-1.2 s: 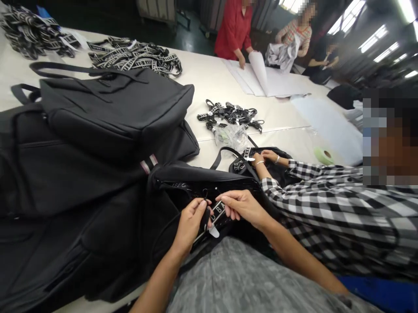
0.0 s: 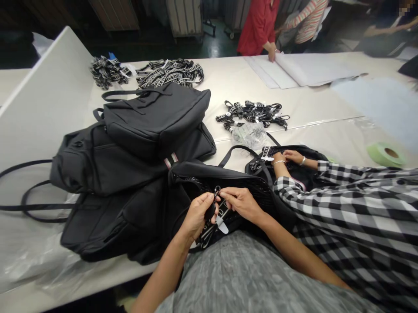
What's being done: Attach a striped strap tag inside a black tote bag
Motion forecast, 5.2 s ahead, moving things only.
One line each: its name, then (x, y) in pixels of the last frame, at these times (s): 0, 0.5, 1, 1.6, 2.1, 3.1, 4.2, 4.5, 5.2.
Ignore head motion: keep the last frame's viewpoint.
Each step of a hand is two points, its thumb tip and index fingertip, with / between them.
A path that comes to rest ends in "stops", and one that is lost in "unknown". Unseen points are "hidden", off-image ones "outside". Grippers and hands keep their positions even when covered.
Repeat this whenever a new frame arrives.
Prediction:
folded black-and-white lettered strap: (217, 219) (206, 216) (213, 204) (222, 217) (222, 213) (226, 211) (232, 215) (240, 215) (235, 224)
left hand: (213, 194)/(218, 200) (191, 188)/(193, 189) (190, 182)/(192, 179) (225, 201)/(224, 200) (227, 212)/(221, 202) (226, 197)/(227, 197) (240, 193)/(247, 194) (256, 193)/(255, 192) (252, 195)/(249, 195)
right hand: (221, 194)/(216, 197) (233, 190)/(230, 192) (228, 197)/(225, 194) (230, 201)/(237, 208) (236, 203)/(237, 200) (262, 180)/(259, 183) (273, 195)/(268, 195) (269, 194)/(265, 197) (261, 195)/(260, 197)

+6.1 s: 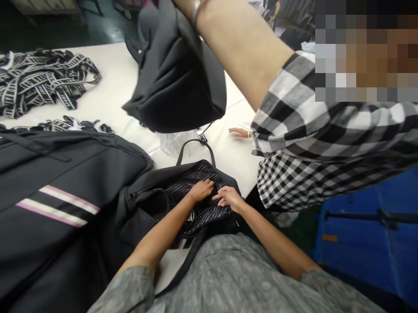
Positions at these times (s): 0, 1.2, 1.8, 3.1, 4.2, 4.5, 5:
black tote bag with striped lining: (183, 202) (183, 203) (185, 204) (183, 207) (182, 208) stops
left hand: (213, 193)/(211, 192) (205, 180)/(204, 184) (206, 180)/(206, 184) (206, 181)/(206, 185) (215, 190)/(213, 187) (205, 188)/(204, 186) (207, 190)/(206, 188)
right hand: (217, 191)/(219, 193) (210, 188)/(207, 187) (212, 189)/(212, 190) (204, 186)/(208, 193) (212, 189)/(212, 194) (208, 189)/(209, 192) (210, 190)/(208, 192)

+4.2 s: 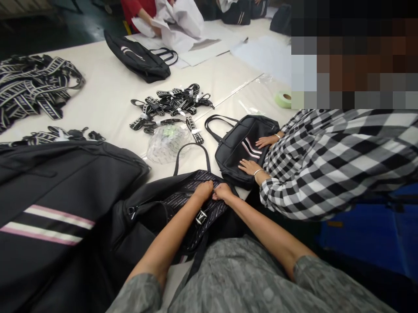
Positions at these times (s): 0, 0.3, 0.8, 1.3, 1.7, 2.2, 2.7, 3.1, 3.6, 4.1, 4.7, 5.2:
black tote bag with striped lining: (182, 211) (179, 212) (179, 213) (177, 212) (178, 212) (178, 213) (179, 212) (179, 212) (177, 217) stops
left hand: (214, 189)/(212, 187) (204, 188)/(203, 186) (207, 191)/(205, 188) (204, 190)/(203, 190) (204, 189)/(204, 190) (202, 190)/(204, 191) (202, 190)/(206, 189) (198, 191)/(204, 190) (199, 194)/(203, 194) (196, 195)/(194, 197) (201, 197)/(200, 198) (202, 193)/(200, 198)
right hand: (211, 188)/(212, 194) (207, 189)/(209, 192) (210, 190)/(208, 192) (209, 189)/(208, 192) (208, 189)/(207, 192) (205, 190)/(205, 192) (205, 189)/(204, 191) (204, 189)/(204, 191) (202, 192)/(200, 194) stops

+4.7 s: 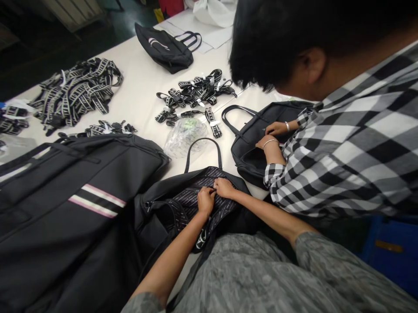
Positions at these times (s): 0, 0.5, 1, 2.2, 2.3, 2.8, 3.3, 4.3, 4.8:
left hand: (215, 191)/(214, 191) (216, 187)/(214, 191) (214, 184)/(213, 190) (197, 194)/(197, 190) (198, 194)/(197, 190) (203, 194)/(207, 189) (204, 192)/(207, 190) (205, 168)/(205, 172) (202, 175)/(205, 177)
right hand: (215, 188)/(215, 189) (217, 186)/(215, 188) (218, 180)/(214, 181) (205, 192)/(209, 198) (205, 194)/(211, 200) (207, 194)/(210, 200) (209, 192)/(212, 198) (215, 185)/(214, 184) (215, 181)/(215, 184)

